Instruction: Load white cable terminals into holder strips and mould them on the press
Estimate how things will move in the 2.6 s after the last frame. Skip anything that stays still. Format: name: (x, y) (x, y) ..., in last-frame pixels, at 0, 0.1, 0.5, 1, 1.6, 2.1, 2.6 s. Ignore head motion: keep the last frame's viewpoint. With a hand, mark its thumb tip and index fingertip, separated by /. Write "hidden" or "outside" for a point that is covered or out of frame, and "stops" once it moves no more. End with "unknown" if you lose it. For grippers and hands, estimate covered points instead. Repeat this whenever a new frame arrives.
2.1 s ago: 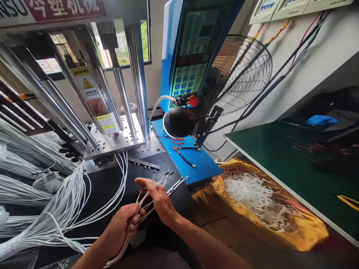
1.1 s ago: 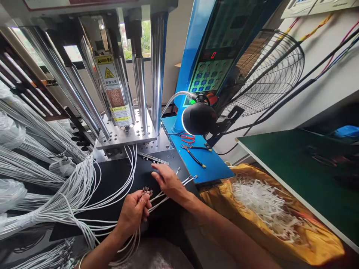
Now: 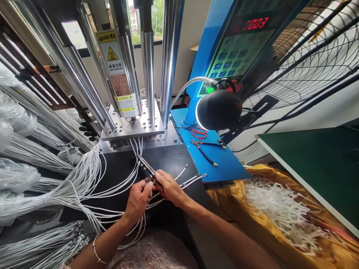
bunch of white cables: (146, 187) (146, 187) (137, 187) (145, 192) (141, 193) stops
left hand: (153, 181)/(155, 189) (153, 180)/(155, 189) (142, 175)/(144, 178) (151, 181)/(148, 189) (142, 175)/(145, 180) (143, 175)/(145, 183) (134, 172)/(137, 177)

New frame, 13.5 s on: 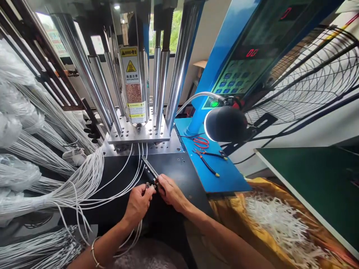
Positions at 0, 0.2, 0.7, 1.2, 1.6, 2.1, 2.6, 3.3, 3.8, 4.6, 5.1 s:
metal holder strip: (151, 170) (149, 172) (149, 174) (149, 173) (146, 175) (147, 174) (147, 175) (146, 176) (147, 176) (161, 176) (165, 181)
bunch of white cables: (146, 193) (146, 193) (147, 195) (145, 198) (145, 199) (141, 198) (143, 199) (143, 200) (144, 200) (155, 197) (155, 193)
left hand: (154, 185)/(155, 192) (156, 186)/(156, 193) (156, 187)/(155, 195) (149, 185)/(152, 191) (153, 186)/(154, 194) (141, 180)/(142, 186) (145, 180)/(147, 185) (142, 179)/(144, 182) (143, 178)/(146, 185) (132, 143)/(134, 149) (137, 139)/(143, 145)
right hand: (158, 175)/(159, 185) (157, 178)/(160, 188) (156, 180)/(160, 190) (158, 179)/(161, 188) (156, 182)/(160, 191) (158, 181)/(162, 191) (157, 183)/(161, 191) (157, 182)/(162, 191) (158, 183)/(162, 192) (170, 182)/(178, 189) unknown

